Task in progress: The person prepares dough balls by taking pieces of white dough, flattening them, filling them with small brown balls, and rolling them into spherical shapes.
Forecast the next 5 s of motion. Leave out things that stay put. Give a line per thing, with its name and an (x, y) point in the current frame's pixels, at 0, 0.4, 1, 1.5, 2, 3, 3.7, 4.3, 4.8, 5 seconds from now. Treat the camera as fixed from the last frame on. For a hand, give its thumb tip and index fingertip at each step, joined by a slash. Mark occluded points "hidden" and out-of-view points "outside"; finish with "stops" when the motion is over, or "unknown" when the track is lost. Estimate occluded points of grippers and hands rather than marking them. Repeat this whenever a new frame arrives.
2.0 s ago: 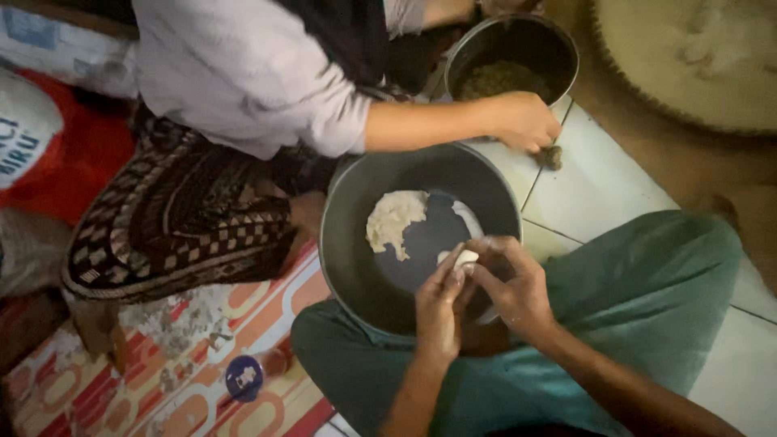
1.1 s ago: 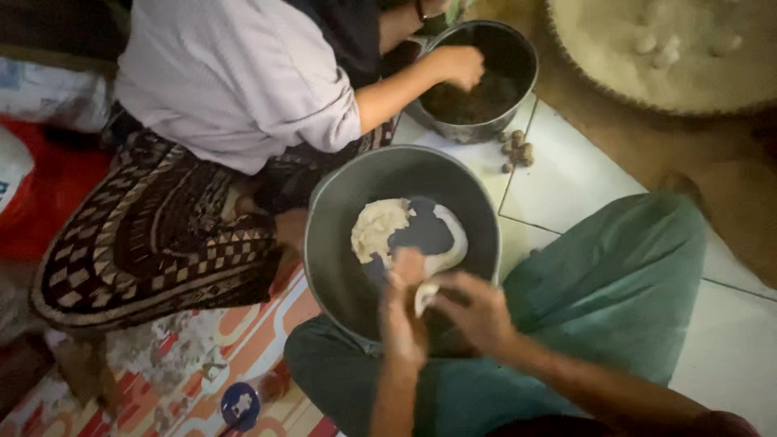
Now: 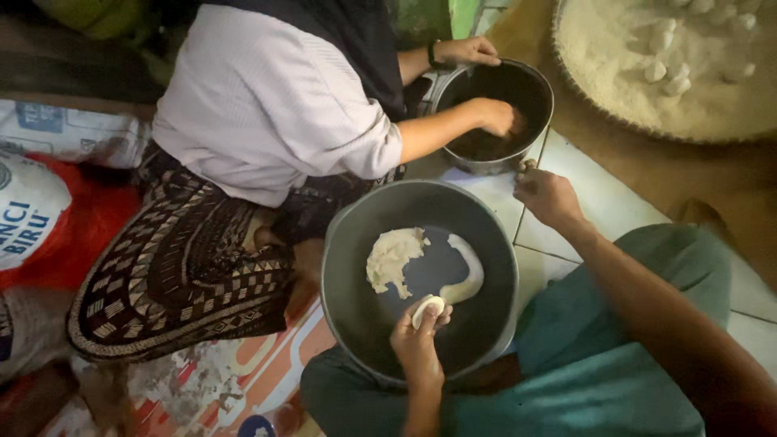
white dough rope: (474, 274) (474, 274) (474, 274) (474, 274) (474, 274) (460, 276) (403, 316) (448, 261) stops
small white dough piece: (427, 311) (436, 292) (452, 344) (463, 363) (466, 369) hidden hidden hidden hidden hidden
small white dough piece: hidden hidden hidden hidden hidden hidden hidden (410, 293) (422, 295) (427, 296)
small brown filling ball: (526, 169) (448, 299) (452, 340) (459, 352) (468, 368) hidden hidden hidden hidden hidden
left hand: (431, 306)/(430, 300) (436, 313)/(427, 283) (449, 356)/(441, 327) (455, 381)/(456, 371) (455, 376)/(453, 348) (379, 310)/(367, 296) (422, 297)/(421, 283) (400, 289)/(407, 281) (405, 314)/(415, 291) (406, 325)/(413, 293)
right hand: (515, 195)/(520, 184) (458, 305)/(449, 294) (467, 360)/(463, 334) (478, 384)/(474, 365) (480, 386)/(476, 354) (461, 236)/(460, 225) (436, 308)/(426, 281) (433, 271)/(426, 242) (420, 315)/(413, 269) (431, 310)/(422, 260)

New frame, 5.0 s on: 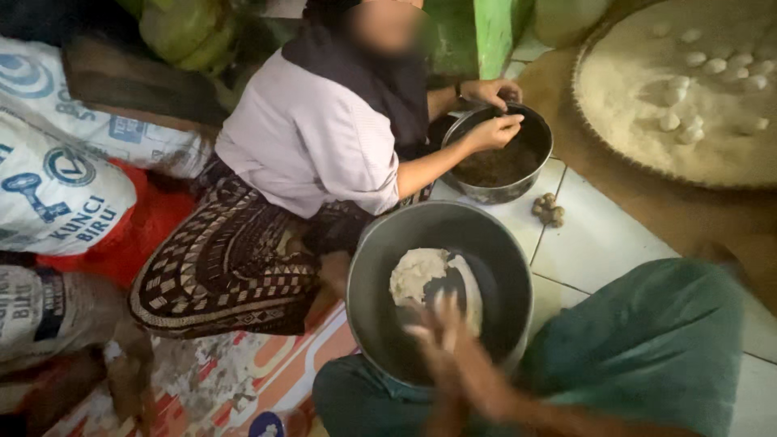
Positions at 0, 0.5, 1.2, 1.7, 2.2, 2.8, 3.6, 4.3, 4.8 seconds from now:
white dough rope: (471, 291) (471, 291) (471, 291) (471, 291) (471, 291) (471, 291) (471, 291) (471, 291) (459, 328)
small white dough piece: (438, 328) (450, 330) (436, 347) (443, 342) (507, 312) (485, 402) (480, 376) (495, 270) hidden
small brown filling ball: hidden hidden (542, 221) (528, 228) (513, 291) (487, 400) hidden hidden hidden
left hand: (418, 353)/(425, 325) (409, 323)/(421, 311) (432, 348)/(433, 340) (446, 340)/(440, 332) (502, 331)/(486, 308) (481, 416)/(480, 384) (474, 390)/(468, 361) (389, 335)/(376, 316) (408, 341)/(400, 324)
right hand: (441, 334)/(434, 290) (455, 341)/(452, 322) (541, 227)/(538, 213) (529, 238)/(531, 225) (515, 326)/(506, 315) (500, 420)/(508, 377) (495, 392)/(493, 370) (501, 271)/(488, 263) (438, 316)/(430, 302)

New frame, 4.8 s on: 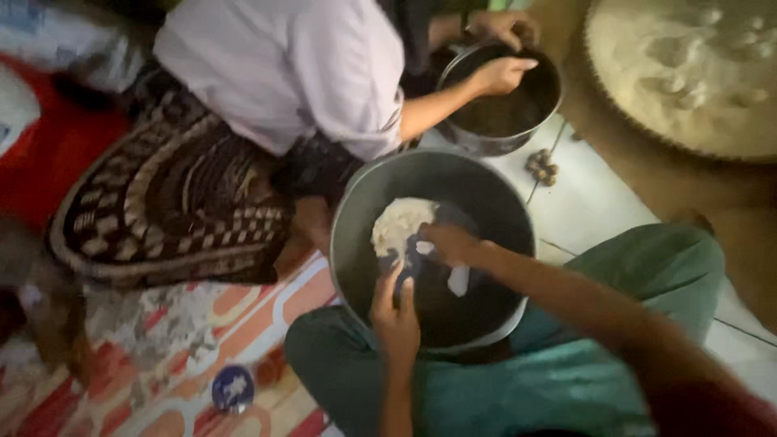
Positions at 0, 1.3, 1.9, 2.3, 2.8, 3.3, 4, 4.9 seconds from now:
small white dough piece: hidden (444, 326) (462, 276) (448, 284) (445, 285) (442, 284) (444, 282) (449, 285)
small brown filling ball: (575, 136) (575, 136) (575, 136) hidden hidden hidden hidden (602, 159)
left hand: (410, 280)/(401, 261) (435, 299)/(451, 274) (458, 282)/(458, 267) (446, 283)/(445, 272) (447, 285)/(444, 274) (444, 282)/(443, 274) (445, 281)/(445, 272) (452, 284)/(448, 274)
right hand: (432, 254)/(423, 239) (460, 314)/(459, 255) (508, 251)/(512, 232) (598, 141)/(593, 139) (604, 129)/(609, 118) (603, 141)/(612, 142) (615, 154)/(624, 148) (625, 154)/(625, 149)

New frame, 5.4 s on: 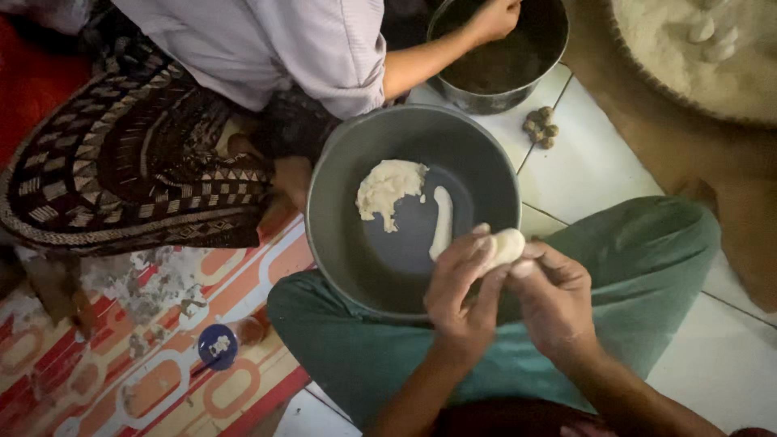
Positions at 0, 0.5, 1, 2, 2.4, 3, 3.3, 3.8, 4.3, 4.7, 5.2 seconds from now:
small white dough piece: (504, 248) (473, 351) (468, 342) hidden hidden hidden hidden hidden hidden hidden hidden
small brown filling ball: (547, 211) (470, 351) (462, 349) hidden hidden hidden hidden hidden hidden hidden hidden
left hand: (501, 267)/(491, 239) (479, 358)/(476, 314) (456, 358)/(458, 300) (398, 155)/(414, 163) (461, 27)/(461, 27) (479, 12)/(465, 10) (433, 203)/(446, 196) (472, 371)/(458, 333) (312, 406)/(300, 395) (417, 236)/(414, 223) (424, 229)/(416, 218)
right hand: (521, 260)/(508, 251) (485, 362)/(507, 327) (486, 371)/(487, 325) (606, 424)/(596, 377) outside (641, 373)/(668, 350) outside/(675, 422) (489, 387)/(477, 359) (415, 348)/(399, 336) (458, 183)/(458, 170) (430, 171)/(434, 159)

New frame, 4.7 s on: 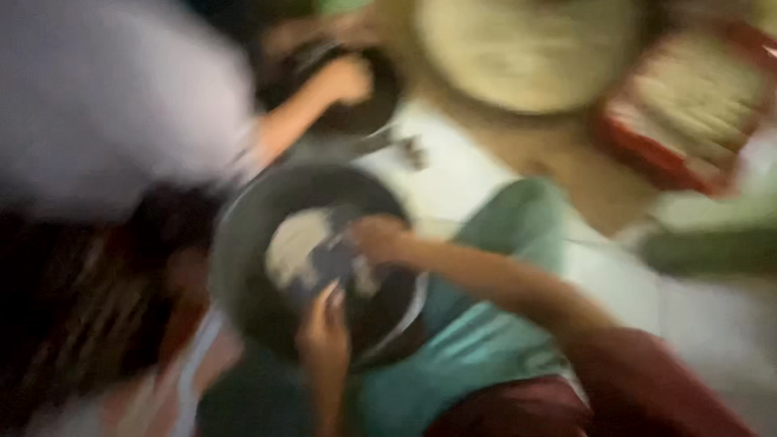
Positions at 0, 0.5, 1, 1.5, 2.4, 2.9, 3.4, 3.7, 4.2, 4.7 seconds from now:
white dough rope: (364, 273) (364, 273) (364, 273) (364, 273) (364, 273) (364, 273) (364, 273) (364, 273) (364, 273) (399, 253)
brown paper sheet: (674, 217) (674, 217) (674, 217) (674, 217) (674, 217) (633, 190) (629, 174) (631, 189) hidden hidden
left hand: (337, 302)/(333, 289) (346, 290)/(336, 281) (327, 288)/(319, 278) (325, 287)/(320, 267) (323, 295)/(321, 283) (338, 306)/(331, 294) (349, 300)/(344, 289) (353, 301)/(348, 288) (294, 315)/(284, 300) (296, 316)/(283, 302)
right hand: (366, 238)/(363, 226) (339, 232)/(339, 220) (483, 250)/(514, 200) (700, 250)/(727, 237) (579, 253)/(584, 242) (612, 236)/(614, 233) (660, 202)/(659, 196) (651, 222)/(652, 222) (487, 246)/(489, 220) (336, 235)/(342, 220)

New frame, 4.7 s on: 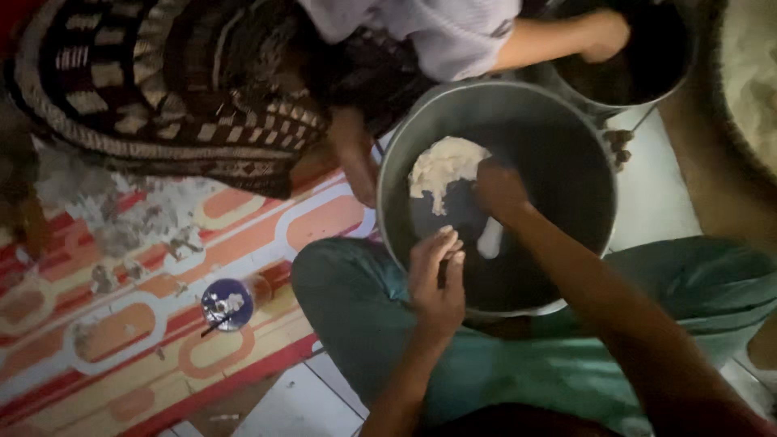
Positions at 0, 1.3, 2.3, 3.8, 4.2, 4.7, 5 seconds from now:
small white dough piece: hidden (494, 261) (504, 250) (570, 306) (550, 341) (463, 297) (426, 299)
small brown filling ball: hidden hidden hidden (572, 301) (522, 299) (464, 297) (429, 300)
left hand: (457, 253)/(453, 234) (477, 252)/(491, 240) (500, 250)/(499, 234) (580, 336)/(563, 282) (548, 348)/(556, 329) (469, 312)/(460, 274) (415, 308)/(414, 285)
right hand: (473, 189)/(484, 177) (508, 260)/(520, 213) (592, 195)/(607, 174) (574, 319)/(596, 294) (555, 360)/(576, 343) (560, 220)/(564, 201) (488, 166)/(491, 155)

